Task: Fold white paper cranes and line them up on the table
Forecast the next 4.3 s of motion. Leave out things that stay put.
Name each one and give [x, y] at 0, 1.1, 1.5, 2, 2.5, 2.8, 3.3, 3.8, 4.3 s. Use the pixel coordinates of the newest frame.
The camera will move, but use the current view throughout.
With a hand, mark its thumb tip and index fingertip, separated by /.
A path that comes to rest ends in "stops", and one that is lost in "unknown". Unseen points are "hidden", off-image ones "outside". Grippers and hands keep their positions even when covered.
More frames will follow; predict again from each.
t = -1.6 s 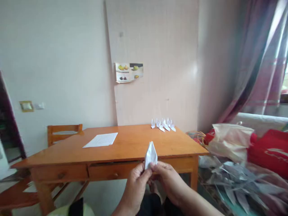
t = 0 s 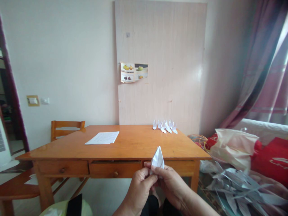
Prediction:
white paper crane: [158, 161] [156, 161] [152, 151] [153, 137] [153, 136] [153, 135] [154, 136] [155, 137] [155, 143]
left hand: [159, 173]/[161, 176] [157, 171]/[158, 179] [155, 160]/[155, 162] [155, 144]/[155, 148] [153, 142]/[152, 144] [147, 139]/[148, 137] [150, 137]/[152, 136] [154, 140]/[154, 138] [154, 146]/[154, 140]
right hand: [153, 168]/[147, 168] [170, 147]/[166, 146] [160, 153]/[156, 154] [154, 141]/[153, 140] [154, 135]/[153, 137] [155, 136]/[155, 137] [154, 131]/[154, 137] [153, 138]/[153, 139] [156, 147]/[153, 137]

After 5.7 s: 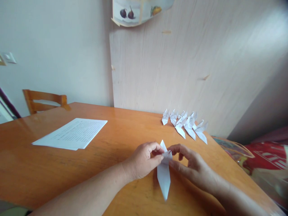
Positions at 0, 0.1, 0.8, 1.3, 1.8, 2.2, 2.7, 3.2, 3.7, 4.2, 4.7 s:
white paper crane: [164, 165] [164, 164] [164, 164] [165, 164] [164, 163] [165, 162] [167, 164] [170, 166] [170, 166] [165, 164] [167, 164]
right hand: [171, 161]/[168, 155] [171, 161]/[169, 157] [173, 157]/[171, 155] [171, 156]/[170, 158] [171, 160]/[172, 164] [174, 160]/[175, 159] [171, 160]/[172, 160] [172, 159]/[175, 161] [173, 159]/[174, 161] stops

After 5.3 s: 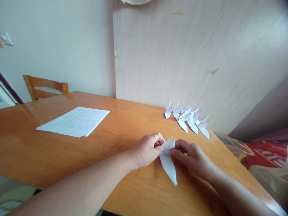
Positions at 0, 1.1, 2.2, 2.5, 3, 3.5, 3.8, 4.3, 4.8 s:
white paper crane: [167, 156] [167, 155] [169, 156] [168, 157] [166, 158] [165, 156] [165, 156] [167, 149] [167, 151]

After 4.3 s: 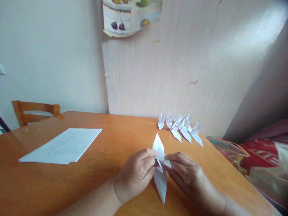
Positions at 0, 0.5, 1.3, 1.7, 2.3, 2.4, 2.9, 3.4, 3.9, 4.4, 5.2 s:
white paper crane: [160, 166] [161, 168] [160, 167] [160, 167] [160, 168] [160, 168] [160, 169] [159, 171] [158, 170] [157, 168] [151, 165]
left hand: [152, 164]/[156, 169] [155, 162]/[155, 167] [153, 163]/[153, 164] [153, 163]/[152, 166] [154, 163]/[152, 165] [154, 163]/[152, 166] [154, 165]/[154, 164] [158, 166]/[156, 168] [158, 164]/[156, 168] [158, 161]/[156, 165] [154, 161]/[155, 161]
right hand: [170, 168]/[164, 170] [167, 166]/[164, 170] [164, 164]/[165, 170] [165, 165]/[164, 170] [166, 164]/[165, 169] [166, 164]/[166, 170] [165, 166]/[164, 170] [164, 168]/[163, 172] [164, 166]/[162, 171] [163, 163]/[161, 167] [166, 161]/[162, 159]

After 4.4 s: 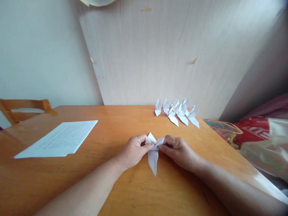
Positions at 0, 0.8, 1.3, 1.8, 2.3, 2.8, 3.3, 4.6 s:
white paper crane: [153, 151] [147, 150] [151, 151] [149, 148] [149, 146] [148, 145] [149, 149] [154, 151]
left hand: [155, 146]/[152, 149] [150, 146]/[151, 145] [155, 149]/[154, 148] [152, 144]/[151, 145] [151, 142]/[150, 145] [152, 143]/[150, 143] [154, 147]/[152, 148] [151, 153]/[152, 150]
right hand: [159, 146]/[158, 150] [162, 144]/[158, 143] [159, 150]/[160, 151] [161, 147]/[160, 150] [163, 148]/[163, 152] [162, 149]/[160, 154] [160, 155]/[157, 155] [159, 144]/[163, 149]

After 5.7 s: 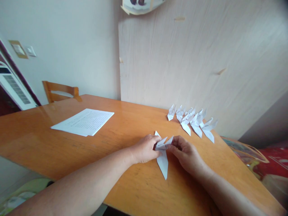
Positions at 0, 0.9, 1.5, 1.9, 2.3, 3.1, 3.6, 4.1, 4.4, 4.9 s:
left hand: [160, 154]/[161, 150] [160, 143]/[159, 145] [159, 143]/[152, 147] [158, 144]/[152, 148] [159, 144]/[153, 147] [161, 159]/[161, 143] [160, 142]/[161, 138] [163, 142]/[161, 142] stops
right hand: [168, 145]/[168, 144] [167, 147]/[166, 146] [169, 147]/[170, 151] [168, 146]/[170, 152] [168, 146]/[168, 150] [165, 159]/[166, 139] [186, 137]/[183, 130] [187, 114]/[183, 112] [172, 133]/[170, 126] [166, 141]/[166, 140]

